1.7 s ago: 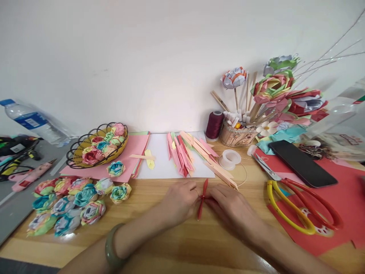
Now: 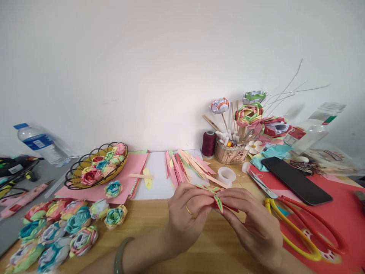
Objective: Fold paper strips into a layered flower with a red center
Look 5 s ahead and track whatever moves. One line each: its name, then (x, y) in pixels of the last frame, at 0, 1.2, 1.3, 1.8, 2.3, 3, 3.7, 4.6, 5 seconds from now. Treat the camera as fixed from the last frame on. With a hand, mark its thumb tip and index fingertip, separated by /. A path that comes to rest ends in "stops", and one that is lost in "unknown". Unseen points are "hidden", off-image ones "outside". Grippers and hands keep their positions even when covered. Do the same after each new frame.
red folded paper flower: (216, 197) (213, 196) (213, 196) (213, 196) (213, 198) (215, 204) (209, 208) stops
left hand: (209, 202)/(216, 202) (208, 202)/(216, 203) (209, 202)/(216, 203) (210, 204)/(214, 207) (210, 204)/(212, 209) (214, 211)/(213, 209) (212, 200)/(208, 196) (209, 207)/(210, 200) (209, 204)/(209, 198)
right hand: (221, 207)/(219, 203) (223, 208)/(217, 204) (222, 208)/(218, 205) (222, 209)/(218, 206) (222, 209)/(219, 208) (219, 210)/(222, 213) (208, 196)/(211, 197) (209, 202)/(211, 199) (209, 204)/(208, 200)

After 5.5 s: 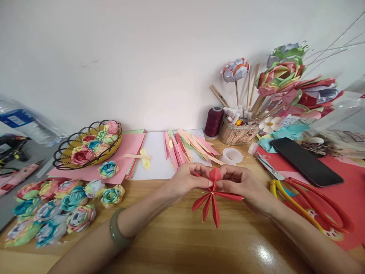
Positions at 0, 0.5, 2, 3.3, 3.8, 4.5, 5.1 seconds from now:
red folded paper flower: (213, 192) (210, 191) (210, 172) (209, 174) (209, 176) (216, 181) (214, 171)
left hand: (214, 185)/(211, 179) (211, 183)/(208, 179) (204, 179)/(207, 180) (202, 176)/(200, 178) (202, 179)/(201, 182) (212, 179)/(205, 173) (212, 169)/(210, 170)
right hand: (214, 183)/(218, 184) (211, 181)/(218, 182) (217, 181)/(214, 179) (217, 179)/(217, 177) (219, 181)/(211, 178) (219, 172)/(213, 173) (222, 173)/(215, 179)

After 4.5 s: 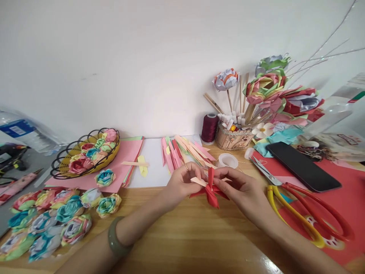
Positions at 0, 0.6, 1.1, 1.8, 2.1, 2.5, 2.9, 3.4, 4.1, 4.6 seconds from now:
red folded paper flower: (210, 188) (209, 178) (210, 183) (207, 183) (207, 187) (210, 186) (211, 182) (212, 184) (214, 191) (209, 197)
left hand: (206, 186)/(199, 180) (206, 176)/(204, 176) (208, 184)/(202, 183) (203, 172)/(204, 169) (211, 182)/(207, 175) (208, 187)/(213, 183) (209, 186)/(212, 185) (208, 189)/(212, 189) (209, 191)/(216, 190) (213, 195)/(204, 190)
right hand: (213, 178)/(208, 180) (216, 180)/(210, 186) (218, 185)/(210, 190) (215, 185)/(210, 179) (213, 188)/(208, 180) (217, 189)/(217, 186) (218, 190)/(214, 188) (217, 193)/(214, 192) (216, 195)/(219, 194) (214, 195)/(220, 198)

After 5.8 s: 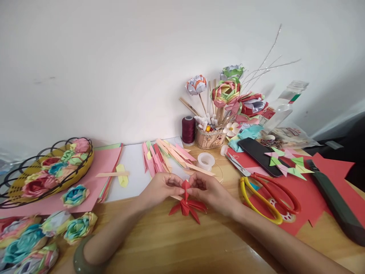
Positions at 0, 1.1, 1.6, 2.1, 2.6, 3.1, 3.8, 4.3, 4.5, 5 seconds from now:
red folded paper flower: (185, 203) (184, 200) (184, 202) (185, 206) (184, 209) (184, 210) (186, 201) (186, 196) stops
left hand: (186, 192)/(186, 188) (185, 188)/(183, 185) (187, 187)/(184, 184) (187, 190)/(184, 186) (190, 190)/(186, 189) (187, 192)/(184, 190) (186, 190)/(183, 189) (187, 187)/(184, 186) (188, 186)/(183, 186) (185, 183)/(181, 183)
right hand: (183, 190)/(188, 190) (181, 188)/(186, 188) (183, 190)/(187, 189) (184, 191)/(187, 188) (187, 190)/(191, 191) (186, 190)/(189, 192) (192, 190)/(189, 189) (191, 188)/(187, 188) (190, 189)/(188, 182) (188, 189)/(188, 191)

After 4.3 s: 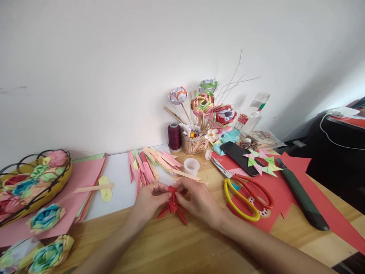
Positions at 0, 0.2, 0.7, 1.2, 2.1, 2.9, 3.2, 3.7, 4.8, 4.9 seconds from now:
red folded paper flower: (172, 203) (172, 204) (171, 201) (171, 203) (174, 200) (169, 197) (164, 198) (167, 199) (167, 203) (167, 203)
left hand: (173, 194)/(171, 192) (174, 193)/(169, 193) (171, 190)/(168, 190) (172, 193)/(169, 191) (172, 192)/(171, 195) (171, 183)/(172, 185) (166, 179)/(165, 187) (168, 182)/(166, 188) stops
right hand: (177, 194)/(174, 194) (176, 195)/(174, 188) (174, 195)/(175, 197) (172, 195)/(174, 198) (175, 192)/(174, 194) (181, 192)/(175, 191) (181, 192)/(174, 190) (175, 194)/(170, 188) (179, 193)/(171, 194) (178, 194)/(171, 194)

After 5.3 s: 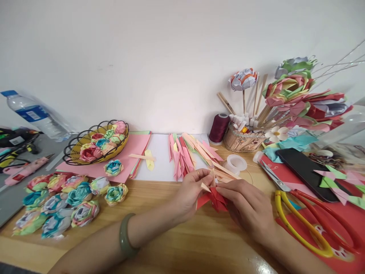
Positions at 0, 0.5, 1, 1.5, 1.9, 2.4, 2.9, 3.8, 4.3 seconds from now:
red folded paper flower: (213, 194) (212, 185) (213, 185) (210, 182) (215, 184) (213, 180) (213, 190) (216, 192) (213, 176)
left hand: (218, 174)/(212, 183) (213, 171)/(211, 174) (213, 173)/(212, 176) (207, 170)/(207, 172) (212, 176)/(212, 180) (201, 168)/(204, 173) (216, 173)/(218, 173) (222, 181)/(221, 179) (207, 170)/(205, 171)
right hand: (224, 195)/(214, 193) (219, 191)/(218, 177) (217, 186)/(215, 179) (215, 184)/(212, 182) (216, 188)/(217, 191) (231, 169)/(218, 175) (223, 175)/(221, 179) (226, 176)/(222, 175) (219, 185)/(215, 188)

